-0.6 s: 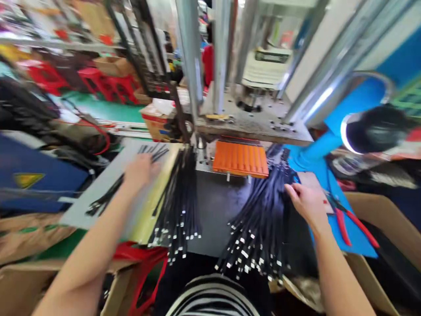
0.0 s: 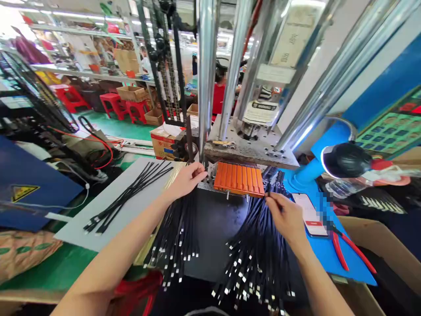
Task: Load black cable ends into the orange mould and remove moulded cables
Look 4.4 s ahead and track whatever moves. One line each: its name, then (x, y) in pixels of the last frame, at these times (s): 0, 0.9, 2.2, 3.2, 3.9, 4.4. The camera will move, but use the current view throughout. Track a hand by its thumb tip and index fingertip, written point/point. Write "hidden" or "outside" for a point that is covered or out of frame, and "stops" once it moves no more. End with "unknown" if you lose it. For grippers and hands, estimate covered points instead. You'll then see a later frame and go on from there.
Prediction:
flat black cable: (192, 189) (239, 155) (221, 174) (223, 171) stops
flat black cable: (268, 206) (241, 157) (226, 173) stops
flat black cable: hidden hidden hidden (195, 169) (251, 178) (261, 158)
flat black cable: hidden hidden hidden (229, 195) (262, 188) (262, 160)
left hand: (207, 172)/(202, 176) (265, 141)/(247, 135) (227, 162)/(226, 157) (198, 157)/(205, 169) (256, 170)/(252, 176) (276, 147)/(259, 154)
right hand: (268, 199)/(263, 197) (224, 175)/(227, 181) (228, 180)/(229, 183) (226, 200)/(227, 208) (254, 192)/(246, 191) (237, 194)/(238, 199)

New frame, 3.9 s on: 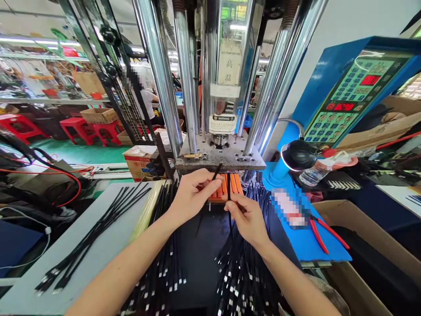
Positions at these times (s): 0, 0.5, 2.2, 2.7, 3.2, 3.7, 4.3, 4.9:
flat black cable: (208, 193) (211, 174) (207, 185) (211, 183) stops
flat black cable: (229, 197) (215, 174) (212, 184) (216, 183) stops
flat black cable: hidden hidden hidden (170, 212) (220, 198) (230, 170) (225, 193) (222, 188)
flat black cable: hidden hidden hidden (261, 196) (235, 188) (232, 171) (229, 193) (228, 190)
left hand: (221, 181)/(221, 187) (233, 157)/(221, 165) unknown
right hand: (227, 201)/(221, 202) (216, 206)/(218, 211) (221, 180)/(221, 178) (259, 196)/(260, 200) (234, 188)/(229, 191) (223, 200)/(228, 206) (224, 178)/(226, 181) (227, 182)/(228, 183)

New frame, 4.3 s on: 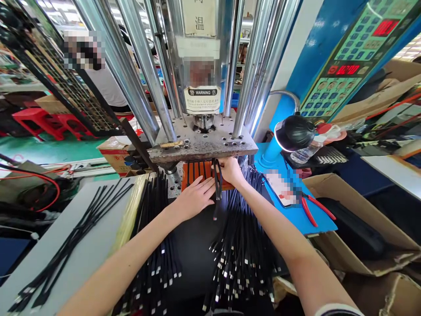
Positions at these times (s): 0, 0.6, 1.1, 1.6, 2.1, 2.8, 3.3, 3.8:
flat black cable: (216, 183) (212, 177) (213, 179) (213, 176) (212, 174) hidden hidden hidden
flat black cable: (220, 183) (219, 179) (219, 178) (218, 177) (218, 173) hidden hidden hidden
flat black cable: hidden hidden hidden hidden (143, 203) (200, 206) (234, 186) (230, 172)
flat black cable: hidden hidden hidden hidden (246, 198) (212, 202) (237, 187) (233, 172)
left hand: (213, 200)/(218, 186) (216, 159)/(214, 161) unknown
right hand: (213, 167)/(216, 171) (216, 171)/(218, 172) (211, 174)/(219, 172) (214, 164)/(220, 166) (242, 188)/(246, 195) (208, 198)/(206, 205) (218, 223)/(217, 226) (226, 166)/(231, 172)

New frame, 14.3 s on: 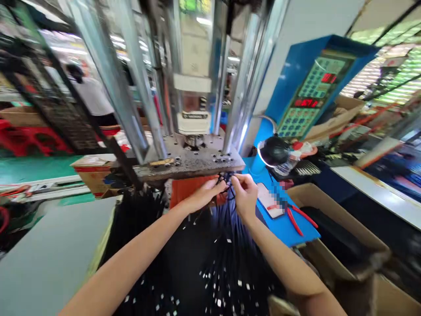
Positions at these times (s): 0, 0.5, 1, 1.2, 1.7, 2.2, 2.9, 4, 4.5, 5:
bunch of moulded black cables: (217, 187) (147, 224) (39, 280) (21, 295) (30, 296) stops
flat black cable: hidden hidden hidden hidden (137, 231) hidden (158, 183) (184, 212) (178, 202) (174, 201)
flat black cable: hidden hidden hidden hidden (217, 227) (192, 260) (162, 182) (187, 211) (181, 201) (180, 198)
right hand: (232, 179)/(231, 181) (309, 253)/(309, 254) (238, 206)/(244, 211) (241, 203)/(245, 209) (216, 222)/(225, 234) (193, 234)/(193, 244) (176, 211)/(184, 218) (179, 187)/(181, 195) (187, 185)/(181, 185) (190, 190)/(189, 189)

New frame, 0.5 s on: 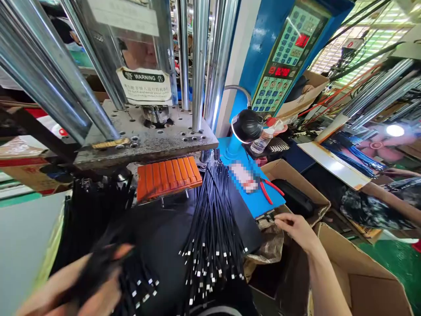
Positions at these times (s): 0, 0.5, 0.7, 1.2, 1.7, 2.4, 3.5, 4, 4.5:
bunch of moulded black cables: (97, 220) outside outside outside stops
flat black cable: hidden hidden hidden (87, 229) hidden (65, 166) (148, 200) (140, 190) (135, 189)
flat black cable: hidden hidden hidden (182, 212) (106, 273) (75, 166) (151, 199) (144, 188) (144, 185)
right hand: (275, 218)/(274, 219) (215, 186)/(220, 191) (216, 183)/(221, 188) (185, 206)/(198, 215) (143, 226)/(149, 236) (139, 200)/(151, 205) (144, 173)/(148, 182) (155, 170)/(148, 171) (160, 175)/(158, 174)

